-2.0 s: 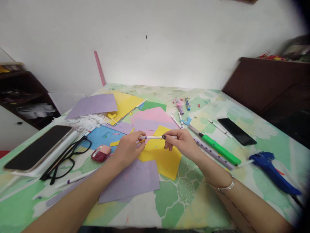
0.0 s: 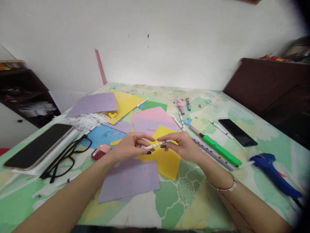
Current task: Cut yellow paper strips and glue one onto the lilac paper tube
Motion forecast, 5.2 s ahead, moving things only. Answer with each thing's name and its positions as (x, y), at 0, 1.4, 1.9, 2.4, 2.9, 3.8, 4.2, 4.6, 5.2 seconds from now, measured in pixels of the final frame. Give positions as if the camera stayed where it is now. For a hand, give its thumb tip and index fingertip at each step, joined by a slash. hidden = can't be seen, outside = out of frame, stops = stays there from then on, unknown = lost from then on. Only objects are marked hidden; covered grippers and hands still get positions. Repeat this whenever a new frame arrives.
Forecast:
white paper tube with coloured bands: (154, 146) (151, 156) (154, 149) (154, 154) (152, 150) (155, 154) stops
short yellow paper strip: (155, 146) (150, 164) (151, 160) (157, 149) (156, 157) (157, 162) (156, 164) stops
left hand: (153, 152)/(155, 142) (159, 154)/(163, 144) (154, 151)/(160, 141) (157, 152)/(161, 144) (157, 147)/(156, 132) (161, 151)/(159, 141) (160, 152)/(158, 140) (160, 151)/(159, 141) (159, 153)/(160, 144)
right hand: (163, 144)/(157, 143) (167, 142)/(160, 135) (164, 141)/(160, 138) (164, 138)/(162, 139) (159, 141)/(160, 132) (161, 140)/(160, 134) (161, 143)/(161, 130) stops

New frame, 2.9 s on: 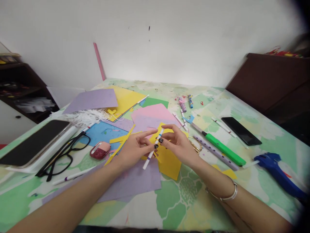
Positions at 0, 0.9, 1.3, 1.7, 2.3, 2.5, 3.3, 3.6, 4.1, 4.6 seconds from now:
white paper tube with coloured bands: (154, 148) (157, 152) (156, 152) (156, 153) (156, 155) (156, 156) (157, 148) (158, 149) (152, 141) (151, 143)
short yellow paper strip: (157, 156) (158, 161) (158, 163) (158, 164) (158, 164) (157, 167) (159, 144) (160, 145) (155, 144) (156, 143)
left hand: (158, 145)/(157, 130) (163, 150)/(161, 139) (162, 151)/(159, 138) (161, 150)/(160, 139) (161, 152)/(162, 142) (159, 152)/(166, 140) (161, 149)/(163, 139) (161, 150)/(164, 141) (156, 140)/(155, 131) (154, 141)/(156, 134)
right hand: (160, 139)/(162, 129) (163, 138)/(161, 131) (163, 141)/(162, 128) (165, 141)/(163, 126) (163, 142)/(163, 126) (162, 142)/(163, 127) (166, 134)/(163, 132) (164, 135)/(164, 135) (157, 146)/(160, 147) (161, 144)/(162, 147)

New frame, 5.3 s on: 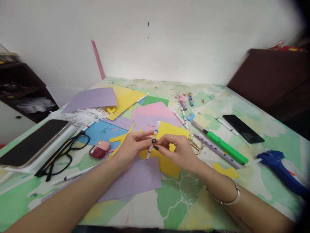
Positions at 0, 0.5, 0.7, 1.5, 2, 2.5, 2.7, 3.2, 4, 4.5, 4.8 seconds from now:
white paper tube with coloured bands: (154, 140) (149, 135) (150, 136) (154, 140) (155, 138) (154, 137) (155, 136) (156, 138) (159, 144) (157, 142) (157, 141)
short yellow paper strip: (155, 144) (153, 139) (152, 139) (154, 139) (159, 141) (158, 138) (158, 138) (158, 139) (158, 142) (157, 141) (156, 140)
left hand: (157, 141)/(156, 134) (151, 134)/(150, 127) (152, 135)/(152, 128) (156, 141)/(158, 138) (159, 140)/(160, 133) (159, 139)/(158, 134) (159, 139)/(159, 134) (160, 140)/(160, 136) (158, 139)/(161, 134) (158, 139)/(159, 133) (156, 137)/(157, 131)
right hand: (158, 146)/(157, 149) (150, 150)/(151, 146) (161, 138)/(149, 145) (154, 146)/(153, 148) (162, 143)/(158, 140) (164, 141)/(163, 144) (163, 141)/(162, 137) (159, 144)/(157, 137) (162, 138)/(159, 140) (160, 140)/(157, 142) (162, 138)/(156, 140)

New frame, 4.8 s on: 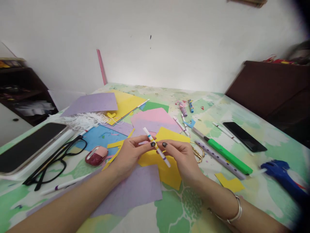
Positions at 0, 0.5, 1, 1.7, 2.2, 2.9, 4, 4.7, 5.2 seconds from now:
left hand: (156, 144)/(158, 137) (158, 146)/(159, 141) (157, 145)/(158, 139) (153, 141)/(151, 140) (153, 142)/(156, 140) (154, 141)/(157, 139) (156, 145)/(161, 145) (156, 143)/(156, 144) (155, 144)/(151, 148)
right hand: (162, 144)/(156, 146) (157, 149)/(161, 148) (159, 145)/(161, 145) (159, 147)/(160, 147) (158, 148)/(156, 149) (160, 147)/(157, 149) (159, 146)/(159, 150) (154, 152)/(157, 153) (154, 154)/(154, 154)

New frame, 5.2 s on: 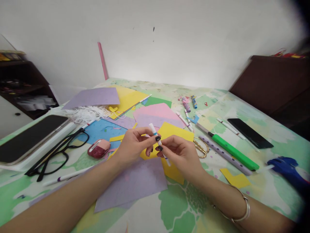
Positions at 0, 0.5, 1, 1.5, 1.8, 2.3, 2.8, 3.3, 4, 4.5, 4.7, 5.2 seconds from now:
white paper tube with coloured bands: (160, 144) (161, 144) (160, 141) (154, 138) (154, 138) (149, 134) (150, 134) (153, 140) (152, 140) (160, 145) (160, 143) (160, 145)
short yellow paper strip: (160, 143) (161, 143) (160, 141) (154, 140) (155, 141) (149, 135) (151, 137) (153, 141) (152, 139) (160, 145) (162, 145) (161, 148)
lilac tube with purple dots: (225, 155) (225, 155) (225, 155) (225, 155) (225, 155) (225, 155) (218, 151) (180, 128) (158, 139) (165, 140) stops
left hand: (160, 137)/(156, 142) (163, 139)/(161, 140) (161, 138)/(159, 139) (155, 129)/(149, 134) (156, 131)/(151, 135) (150, 124)/(146, 127) (152, 125)/(148, 126) (153, 128)/(155, 129) (155, 128)/(158, 127) (160, 135)/(162, 136) (160, 136)/(162, 137) (163, 136)/(161, 137)
right hand: (159, 147)/(159, 147) (161, 147)/(159, 147) (163, 144)/(156, 142) (160, 149)/(159, 149) (159, 151)/(161, 157) (207, 109)/(198, 115) (238, 165)/(231, 162) (181, 140)/(185, 137) (163, 142)/(161, 150) (164, 141)/(155, 152) (167, 141)/(160, 149) (162, 154)/(156, 153)

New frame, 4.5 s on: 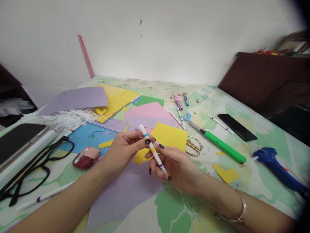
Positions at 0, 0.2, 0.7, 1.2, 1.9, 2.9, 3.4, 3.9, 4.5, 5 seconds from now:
left hand: (153, 139)/(154, 139) (153, 141)/(155, 141) (156, 141)/(154, 141) (154, 140)/(154, 141) (151, 139)/(154, 139) (152, 142)/(154, 140) (153, 144)/(155, 139) (153, 145)/(153, 136) (154, 141)/(151, 133) (154, 141)/(149, 131)
right hand: (157, 145)/(148, 158) (160, 145)/(153, 154) (155, 160)/(149, 159) (152, 159)/(152, 158) (155, 157)/(153, 157) (156, 157)/(152, 156) (151, 162)/(153, 156) (149, 162)/(153, 160) (151, 161)/(157, 160) (152, 162)/(155, 159)

